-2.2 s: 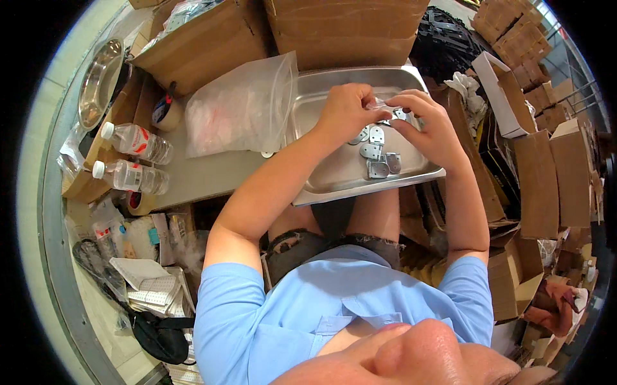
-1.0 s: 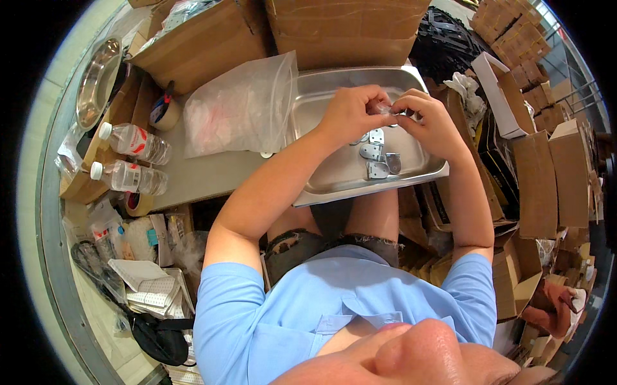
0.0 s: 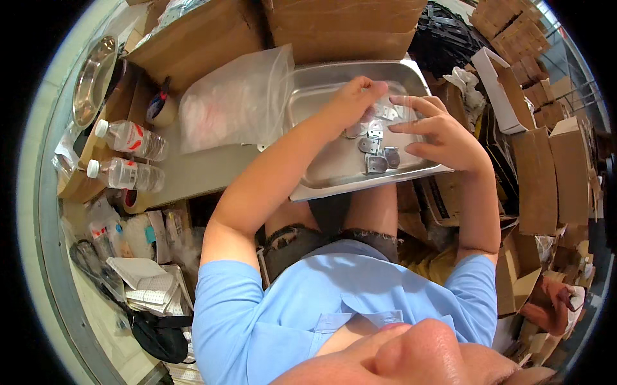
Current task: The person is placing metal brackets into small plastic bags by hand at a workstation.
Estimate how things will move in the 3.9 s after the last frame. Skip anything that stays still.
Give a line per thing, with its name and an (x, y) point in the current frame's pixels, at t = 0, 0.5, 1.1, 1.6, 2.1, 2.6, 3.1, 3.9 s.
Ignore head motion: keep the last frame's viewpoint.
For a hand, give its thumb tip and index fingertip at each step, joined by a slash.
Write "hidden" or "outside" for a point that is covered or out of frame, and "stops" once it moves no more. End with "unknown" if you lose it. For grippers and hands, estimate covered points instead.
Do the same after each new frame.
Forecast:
small clear zip bag: (379, 108) (390, 109) (371, 101) (373, 103) (360, 112) (363, 103) (360, 115) (361, 113)
metal bracket: (376, 164) (376, 164) (371, 161) (400, 122) (406, 151) (380, 138) (372, 88) hidden
metal bracket: (391, 157) (391, 157) (391, 157) (391, 157) (394, 156) (378, 139) (369, 88) hidden
metal bracket: (375, 129) (375, 129) (375, 129) (375, 129) (375, 129) (375, 138) (372, 88) hidden
left hand: (387, 92)/(381, 91) (392, 133)/(397, 95) (378, 106)/(372, 75) (376, 117)/(377, 86) (379, 107)/(375, 82) (380, 105)/(367, 74) (379, 114)/(378, 86) (376, 104)/(373, 79)
right hand: (413, 149)/(395, 129) (399, 137)/(389, 128) (379, 171)/(378, 147) (397, 139)/(397, 124) (406, 145)/(399, 129) (383, 145)/(370, 124) (388, 89)/(385, 75) (403, 123)/(397, 109)

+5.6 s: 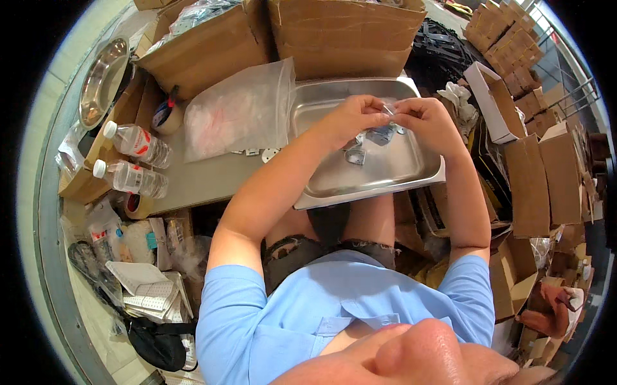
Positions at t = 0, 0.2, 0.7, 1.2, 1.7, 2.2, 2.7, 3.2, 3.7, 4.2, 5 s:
small clear zip bag: (383, 127) (391, 137) (383, 136) (349, 61) hidden hidden hidden hidden hidden hidden hidden
small clear zip bag: hidden hidden hidden hidden hidden (295, 91) (361, 98) (387, 96) (385, 108) (382, 103) (354, 94)
left hand: (388, 122)/(391, 109) (386, 114)/(387, 117) (393, 119)/(390, 116) (327, 18)/(326, 25) (200, 62)/(196, 65) (218, 109)/(204, 104) (361, 103)/(364, 107) (386, 98)/(382, 103) (386, 110)/(378, 112) (382, 117)/(374, 117) (366, 103)/(357, 86)
right hand: (397, 121)/(397, 117) (398, 128)/(399, 126) (393, 128)/(396, 125) (418, 132)/(423, 133) (295, 111)/(287, 104) (292, 99)/(294, 95) (369, 98)/(373, 103) (390, 114)/(398, 89) (392, 113)/(395, 105) (395, 118)/(391, 113) (373, 130)/(373, 122)

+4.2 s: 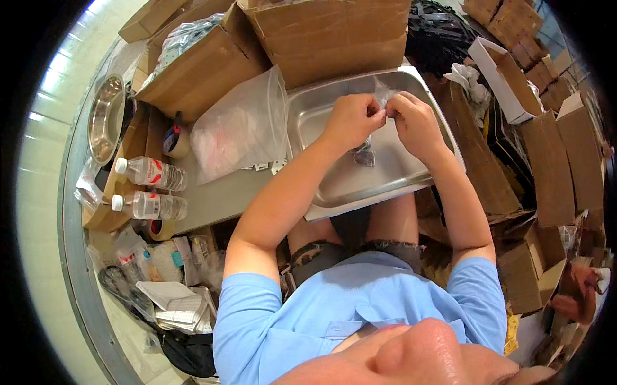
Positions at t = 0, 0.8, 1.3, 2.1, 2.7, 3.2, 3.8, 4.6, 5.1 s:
small clear zip bag: (384, 98) (354, 94) (351, 95) (367, 107) (363, 106) (364, 105) (340, 86) (338, 84) (348, 88)
metal bracket: (407, 118) (407, 118) (407, 118) (407, 118) (384, 103) (381, 59) (367, 130) (355, 139) (378, 132)
metal bracket: (364, 158) (364, 158) (364, 155) (368, 99) hidden hidden hidden hidden hidden
left hand: (385, 113)/(378, 114) (368, 101)/(356, 85) (367, 95)/(353, 80) (389, 120)/(388, 101) (375, 96)/(364, 78) (384, 109)/(376, 85) (357, 84)/(340, 67) (355, 84)/(336, 67) (363, 88)/(348, 69)
right hand: (399, 112)/(394, 108) (379, 128)/(378, 119) (378, 163)/(369, 148) (383, 98)/(380, 81) (380, 115)/(377, 97) (380, 71)/(376, 55) (369, 145)/(369, 122) (365, 155)/(352, 132) (384, 140)/(374, 125)

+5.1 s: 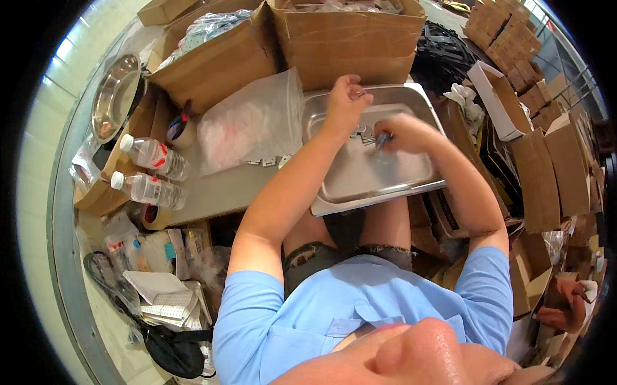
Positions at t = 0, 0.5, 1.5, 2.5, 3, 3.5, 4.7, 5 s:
small clear zip bag: (358, 97) (375, 121) (383, 127) (386, 119) (206, 18) hidden hidden hidden
metal bracket: (383, 140) (380, 108) hidden hidden hidden hidden hidden hidden
left hand: (372, 98)/(359, 80) (392, 125)/(394, 101) (392, 122)/(399, 96) (380, 100)/(380, 103) (196, 1)/(200, 4) (248, 165)/(242, 161) (295, 172)/(288, 146) (296, 146)/(289, 130)
right hand: (386, 148)/(378, 134) (387, 101)/(383, 97) (400, 117)/(400, 112) (400, 113)/(405, 115) (361, 139)/(371, 128) (373, 135)/(380, 129) (447, 155)/(442, 154) (449, 165)/(455, 150)

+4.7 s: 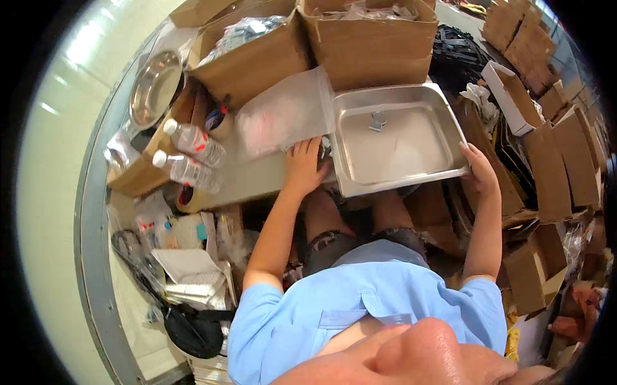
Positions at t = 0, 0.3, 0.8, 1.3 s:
left hand: (323, 162)/(317, 138) (324, 137)/(318, 124) (324, 160)/(325, 149) (322, 149)/(327, 140)
right hand: (462, 147)/(457, 147) (464, 156)/(469, 142) (395, 156)/(400, 158) (522, 236)/(522, 240)

